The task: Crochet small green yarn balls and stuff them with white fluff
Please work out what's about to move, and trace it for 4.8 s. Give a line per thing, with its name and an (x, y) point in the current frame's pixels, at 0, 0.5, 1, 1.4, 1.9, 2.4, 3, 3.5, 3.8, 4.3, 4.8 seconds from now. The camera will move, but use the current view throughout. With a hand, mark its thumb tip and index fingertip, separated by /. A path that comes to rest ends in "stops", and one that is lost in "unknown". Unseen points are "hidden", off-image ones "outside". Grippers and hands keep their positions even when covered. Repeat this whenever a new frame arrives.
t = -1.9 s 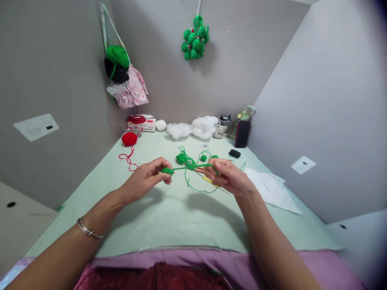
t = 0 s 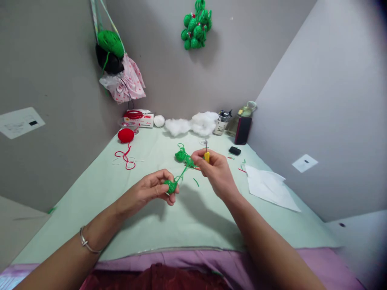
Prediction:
small green crochet piece with white stuffing: (171, 187) (161, 183) (161, 184) (167, 189) (172, 191) (172, 189) (180, 187) (196, 187) (187, 192) (193, 185) (192, 183)
yellow-handled crochet hook: (207, 156) (206, 159) (214, 156) (214, 172) (208, 180) (205, 183) (197, 198) (224, 193) (205, 202) (209, 193) (209, 191)
left hand: (172, 186)/(172, 186) (159, 181)/(163, 180) (158, 183)/(163, 182) (168, 187)/(170, 187) (173, 190)/(174, 189) (173, 189)/(173, 188) (187, 190)/(179, 183) (164, 168)/(158, 189) (142, 149)/(134, 165) (188, 190)/(188, 182) (191, 188)/(184, 159)
right hand: (192, 158)/(189, 161) (196, 162)/(200, 171) (207, 149)/(204, 158) (225, 156)/(204, 171) (203, 172)/(195, 179) (202, 180)/(194, 181) (184, 190)/(183, 188) (196, 187)/(200, 184) (192, 194)/(196, 195) (199, 187)/(205, 190) (200, 182)/(205, 184)

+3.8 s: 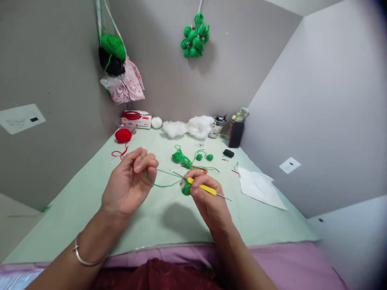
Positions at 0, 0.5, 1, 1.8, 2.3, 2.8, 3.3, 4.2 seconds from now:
small green crochet piece with white stuffing: (186, 188) (191, 182) (190, 179) (187, 183) (185, 182) (187, 184) (187, 187) (186, 191)
yellow-handled crochet hook: (204, 188) (207, 182) (206, 182) (212, 179) (215, 182) (217, 182) (221, 177) (226, 176)
left hand: (144, 148)/(137, 162) (186, 186)/(186, 179) (189, 185)/(183, 158) (188, 188)/(182, 157) (187, 187)/(180, 157) (188, 188)/(183, 159) (188, 193)/(189, 167) (185, 194)/(192, 169)
right hand: (190, 189)/(194, 190) (197, 182)/(202, 186) (197, 178)/(202, 181) (206, 178)/(201, 173) (208, 181)/(202, 175) (209, 179)/(202, 174) (210, 176)/(202, 175) (214, 178)/(203, 183)

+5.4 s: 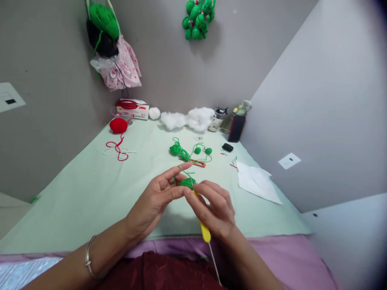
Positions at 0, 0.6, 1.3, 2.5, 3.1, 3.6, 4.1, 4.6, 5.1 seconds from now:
small green crochet piece with white stuffing: (187, 184) (180, 187) (181, 183) (185, 189) (182, 193) (181, 190) (179, 189) (178, 188) (173, 202)
yellow-handled crochet hook: (202, 222) (228, 179) (226, 189) (222, 180) (222, 176) (220, 179) (216, 175) (211, 172) (191, 189)
left hand: (189, 185)/(190, 163) (181, 191)/(189, 165) (182, 185)/(190, 165) (189, 194)/(193, 169) (182, 196)/(195, 172) (179, 191)/(192, 171) (176, 191)/(191, 171) (175, 189)/(190, 177) (171, 204)/(186, 194)
right hand: (193, 193)/(183, 190) (214, 177)/(207, 179) (206, 182)/(200, 180) (204, 180)/(197, 181) (208, 180)/(199, 185) (202, 182)/(193, 185) (200, 177)/(192, 182) (195, 175)/(188, 182) (180, 193)/(177, 198)

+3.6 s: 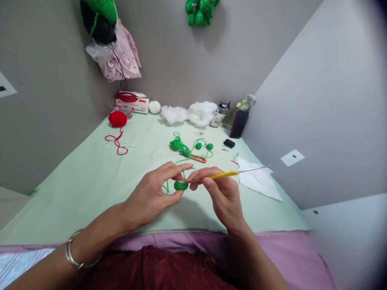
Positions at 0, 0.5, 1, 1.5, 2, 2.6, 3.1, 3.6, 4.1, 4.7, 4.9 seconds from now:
small green crochet piece with white stuffing: (181, 185) (179, 184) (178, 183) (173, 197) (173, 197) (171, 196) (177, 195) (179, 196) stops
yellow-handled crochet hook: (223, 175) (218, 171) (213, 168) (191, 184) (194, 206) (190, 204) (213, 188) (219, 198) (223, 182) (225, 190) (225, 181)
left hand: (179, 187)/(193, 166) (176, 186)/(192, 166) (175, 184)/(190, 172) (171, 199)/(186, 190) (173, 199)/(183, 184) (173, 198)/(183, 183) (175, 197)/(184, 175) (179, 200)/(185, 174) (178, 201)/(186, 174) (178, 201)/(191, 179) (178, 201)/(189, 174)
right hand: (203, 178)/(194, 181) (202, 172)/(193, 177) (196, 171)/(188, 178) (181, 188)/(177, 193) (185, 202)/(175, 202) (181, 201)/(172, 201) (195, 188)/(188, 190) (199, 194)/(190, 193) (209, 186)/(199, 190) (201, 195)/(191, 199) (207, 187)/(198, 193)

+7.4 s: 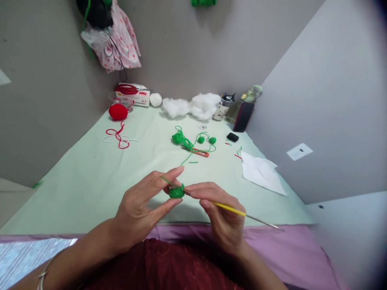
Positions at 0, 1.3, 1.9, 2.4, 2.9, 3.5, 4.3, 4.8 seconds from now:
small green crochet piece with white stuffing: (177, 192) (176, 193) (179, 188) (178, 194) (178, 196) (181, 193) (177, 198) (174, 200)
yellow-handled crochet hook: (229, 209) (233, 184) (234, 200) (230, 182) (223, 180) (219, 180) (224, 182) (215, 204)
left hand: (176, 195)/(184, 165) (181, 199)/(188, 168) (182, 192)/(187, 167) (181, 197)/(189, 174) (180, 196)/(190, 176) (186, 199)/(188, 168) (185, 203)/(190, 172) (183, 205)/(188, 178)
right hand: (200, 200)/(190, 197) (213, 183)/(202, 188) (204, 189)/(196, 185) (213, 179)/(205, 184) (210, 179)/(201, 185) (205, 179)/(195, 184) (204, 187)/(192, 196) (190, 206)/(181, 208)

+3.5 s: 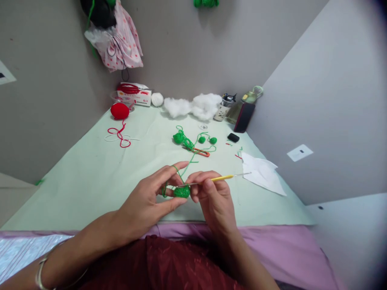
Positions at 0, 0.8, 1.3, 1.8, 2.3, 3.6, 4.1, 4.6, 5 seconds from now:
small green crochet piece with white stuffing: (182, 192) (178, 196) (175, 199) (167, 194) (176, 193) (182, 192) (179, 196) (181, 191) (184, 194)
yellow-handled crochet hook: (220, 179) (225, 181) (215, 203) (187, 239) (226, 201) (241, 227) (232, 185) (233, 203) (219, 183)
left hand: (187, 198)/(189, 167) (186, 202)/(191, 171) (183, 204)/(189, 177) (175, 203)/(186, 181) (187, 200)/(187, 167) (186, 194)/(186, 164) (186, 201)/(192, 174) (182, 190)/(192, 172) (187, 196)/(194, 173)
right hand: (206, 178)/(197, 183) (205, 186)/(193, 194) (191, 204)/(182, 206) (177, 208)/(169, 213) (199, 199)/(189, 198) (206, 204)/(196, 199) (214, 188)/(204, 193) (205, 192)/(198, 188) (206, 184)/(200, 189)

